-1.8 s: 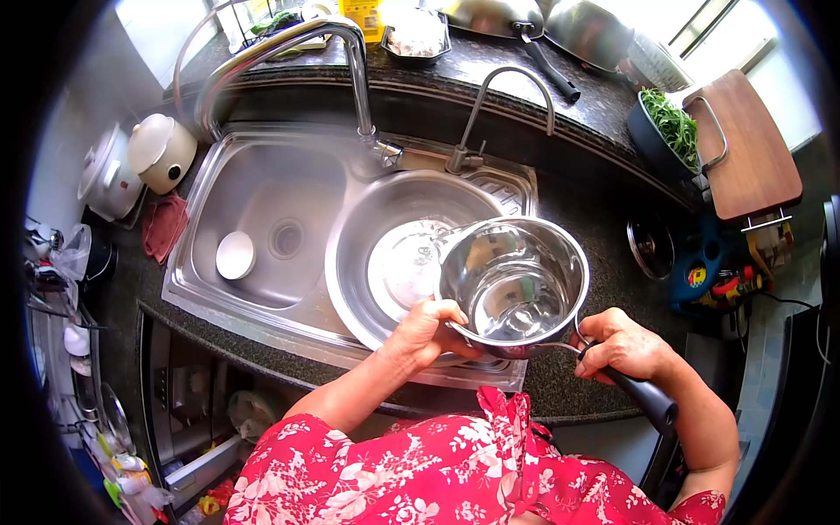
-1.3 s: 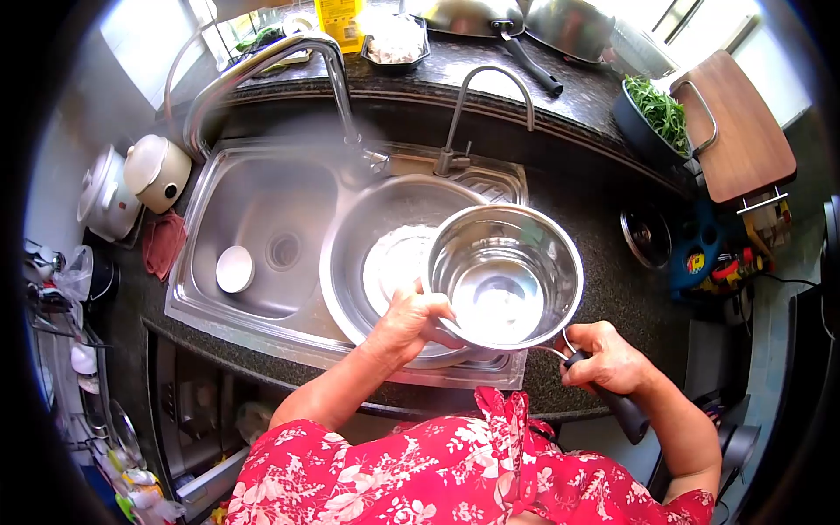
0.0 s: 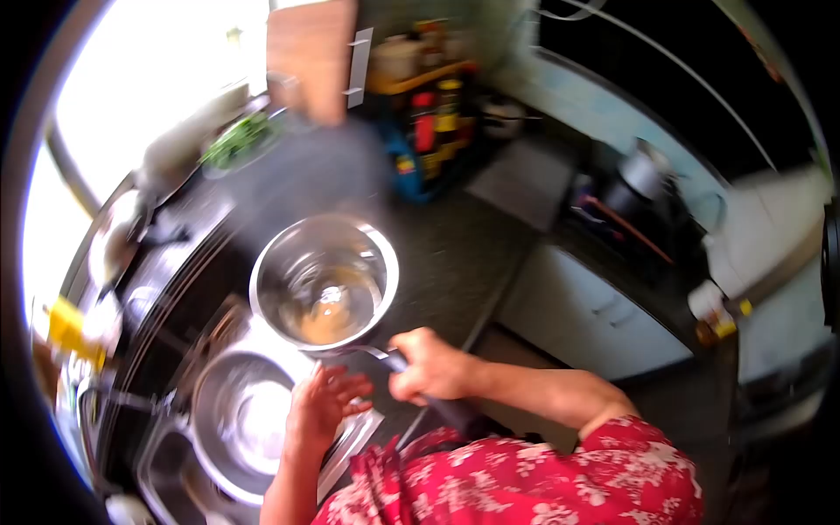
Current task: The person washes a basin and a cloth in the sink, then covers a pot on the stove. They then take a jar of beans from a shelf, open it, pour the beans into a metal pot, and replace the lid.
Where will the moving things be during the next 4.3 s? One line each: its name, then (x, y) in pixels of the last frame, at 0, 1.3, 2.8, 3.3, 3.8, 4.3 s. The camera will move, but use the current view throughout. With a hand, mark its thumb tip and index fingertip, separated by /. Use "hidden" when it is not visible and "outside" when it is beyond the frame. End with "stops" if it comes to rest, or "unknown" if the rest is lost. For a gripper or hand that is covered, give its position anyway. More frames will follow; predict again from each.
steel saucepan with black handle: (324, 285) (609, 137) (643, 134) (673, 149) (671, 154) (667, 153)
white metal pot of stew with black handle: hidden (680, 153) (684, 152) (713, 162) (717, 164) (704, 140)
left hand: (318, 367)/(343, 366) (574, 166)/(582, 178) (621, 145)/(624, 154) (651, 161)/(654, 171) (649, 165)/(652, 178) (649, 149)/(635, 176)
right hand: (402, 391)/(404, 379) (604, 205)/(589, 194) (688, 192)/(686, 190) (721, 204)/(717, 200) (728, 209)/(722, 206) (724, 186)/(712, 176)

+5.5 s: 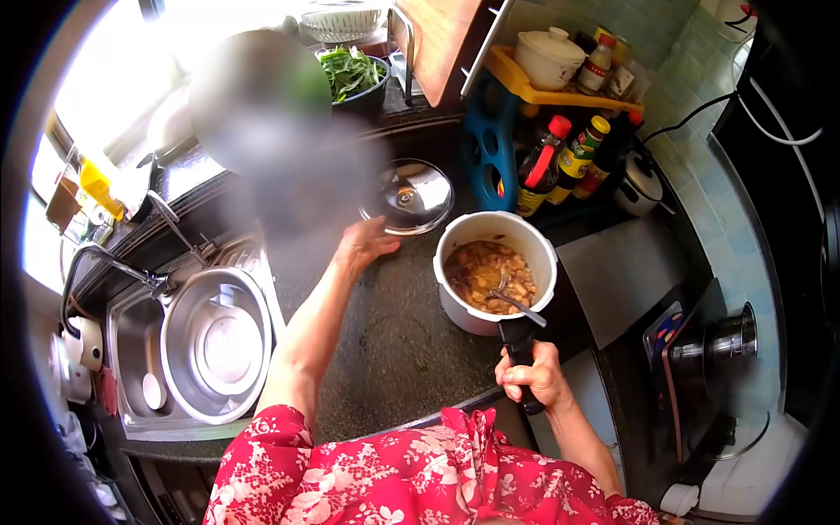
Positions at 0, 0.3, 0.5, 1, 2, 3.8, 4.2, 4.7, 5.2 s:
white metal pot of stew with black handle: (495, 273) (474, 258) stops
round metal drain stopper: hidden hidden hidden hidden hidden hidden (79, 243) (93, 223) (75, 261)
left hand: (381, 214)/(385, 217) (382, 223)/(383, 214) (386, 221)/(385, 212) (318, 282)/(312, 271) (219, 392)/(217, 382) (157, 413)/(153, 408) (131, 434)/(126, 429) stops
right hand: (508, 375)/(507, 359) (489, 353)/(488, 338) (497, 342)/(494, 326) (524, 359)/(513, 367) (243, 377)/(227, 349) (193, 344)/(191, 336) (118, 312)/(116, 303) (95, 218)/(100, 203) (84, 258)/(80, 254)

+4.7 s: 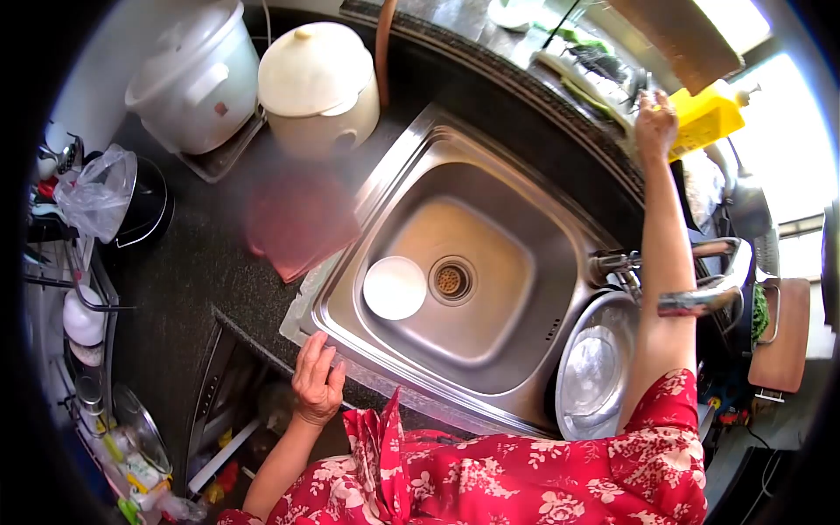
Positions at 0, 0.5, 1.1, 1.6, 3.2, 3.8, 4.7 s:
small white bowl: (395, 287) (395, 287) (395, 287) (395, 287) (420, 115) (414, 105) (414, 105)
round metal drain stopper: (640, 89) (631, 90) (451, 275) stops
left hand: (339, 363)/(331, 350) (340, 361)/(333, 346) (339, 361)/(332, 348) (341, 361)/(332, 348) (340, 363)/(334, 350) (340, 361)/(334, 350) (565, 364)/(557, 347)
right hand: (643, 89)/(656, 91) (633, 113)/(637, 101) (450, 296)/(450, 290) (447, 297)/(443, 274) (427, 125)/(423, 134) (544, 359)/(551, 343) (639, 386)/(651, 384)

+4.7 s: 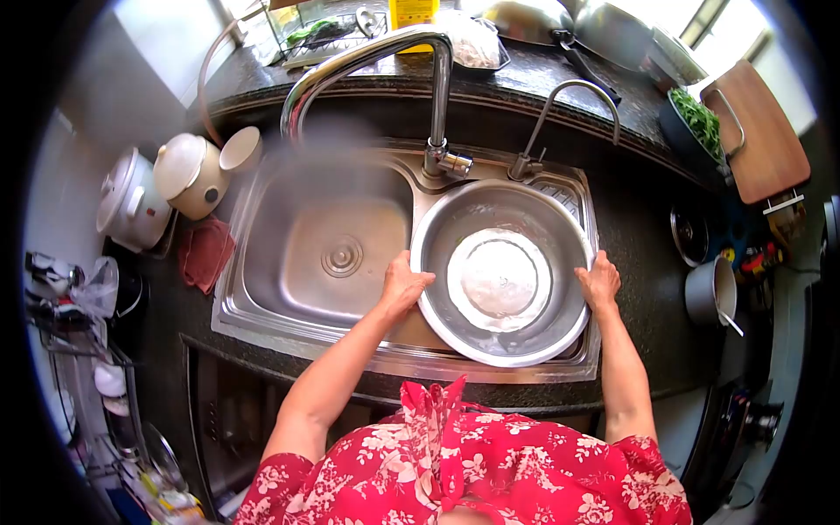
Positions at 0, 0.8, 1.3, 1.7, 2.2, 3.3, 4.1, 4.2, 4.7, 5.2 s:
large steel basin: (503, 273) (458, 305) (416, 302) (412, 287) (378, 262) (521, 280) (517, 267) (501, 272) stops
dark red cloth: (205, 252) (205, 252) (205, 252) (205, 252) (205, 252) (205, 252) (205, 252) (205, 252) (198, 245) (307, 267)
left hand: (431, 275)/(420, 263) (350, 322)/(345, 312) (314, 340)/(315, 339) (318, 329)/(319, 332) (320, 311)/(321, 314) (423, 270)/(428, 258) (279, 261)/(261, 241) (241, 267)/(214, 245) (195, 254)/(200, 251) (269, 225)/(281, 223)
right hand: (580, 271)/(596, 262) (572, 261)/(578, 254) (511, 236)/(516, 225) (485, 204)/(484, 183) (342, 155)/(371, 152) (609, 293)/(614, 292) (572, 291)/(588, 268) (510, 316)/(514, 287) (392, 325)/(395, 291) (328, 235)/(334, 229)

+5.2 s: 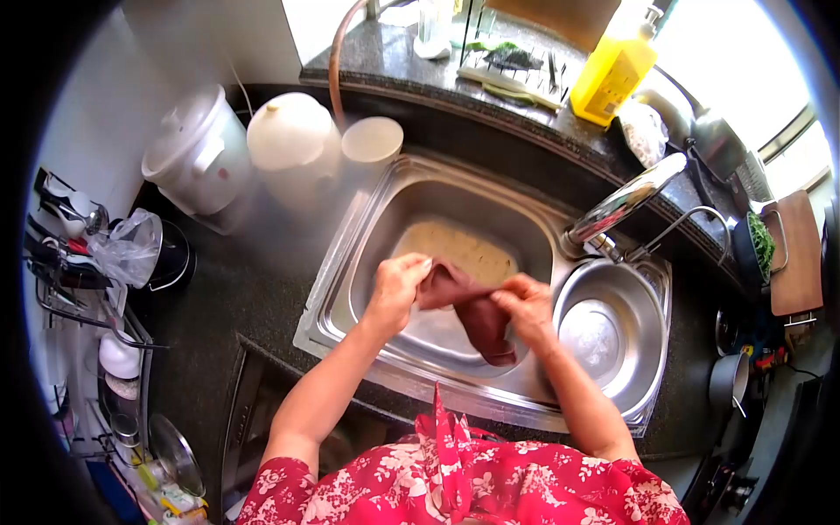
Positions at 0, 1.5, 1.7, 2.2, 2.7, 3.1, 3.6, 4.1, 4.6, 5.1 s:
dark red cloth: (466, 302) hidden (469, 263) (454, 256) (468, 240) (482, 255) (477, 279) (460, 241) (459, 253) (466, 260)
left hand: (434, 244)/(444, 244) (448, 247)/(458, 250) (454, 230)/(465, 237) (443, 244)/(438, 253) (436, 233)/(465, 242) (463, 244)/(484, 261) (498, 293)/(480, 296) (460, 251)/(454, 255) (463, 280)/(456, 277) (457, 274)/(458, 263)
right hand: (504, 277)/(508, 271) (443, 250)/(448, 251) (470, 246)/(474, 240) (456, 273)/(448, 263) (438, 269)/(442, 256) (511, 262)/(496, 244) (468, 249)/(477, 248) (458, 266)/(468, 213) (472, 256)/(473, 245) (463, 278)/(469, 263)

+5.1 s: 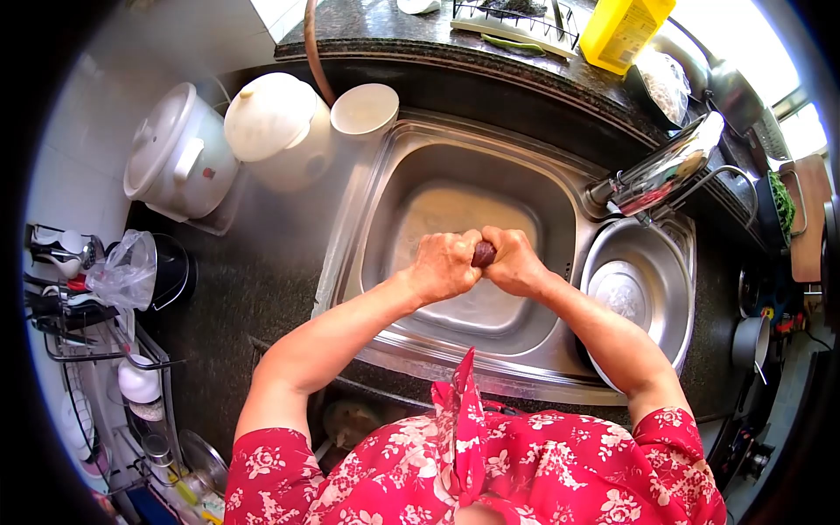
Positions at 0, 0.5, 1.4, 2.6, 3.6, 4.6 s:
glass lid with steel rim: (749, 293) (749, 293) (749, 293) (703, 379) (764, 462) (769, 457)
dark red cloth: (482, 253) (272, 234) (408, 344) hidden hidden hidden
left hand: (472, 262)/(471, 250) (266, 258)/(251, 249) (507, 357)/(496, 338) (715, 409)/(719, 392) (693, 393)/(700, 384) (705, 402)/(709, 393)
right hand: (479, 266)/(483, 248) (499, 305)/(487, 289) (746, 313)/(735, 314) (729, 400)/(727, 389) unknown

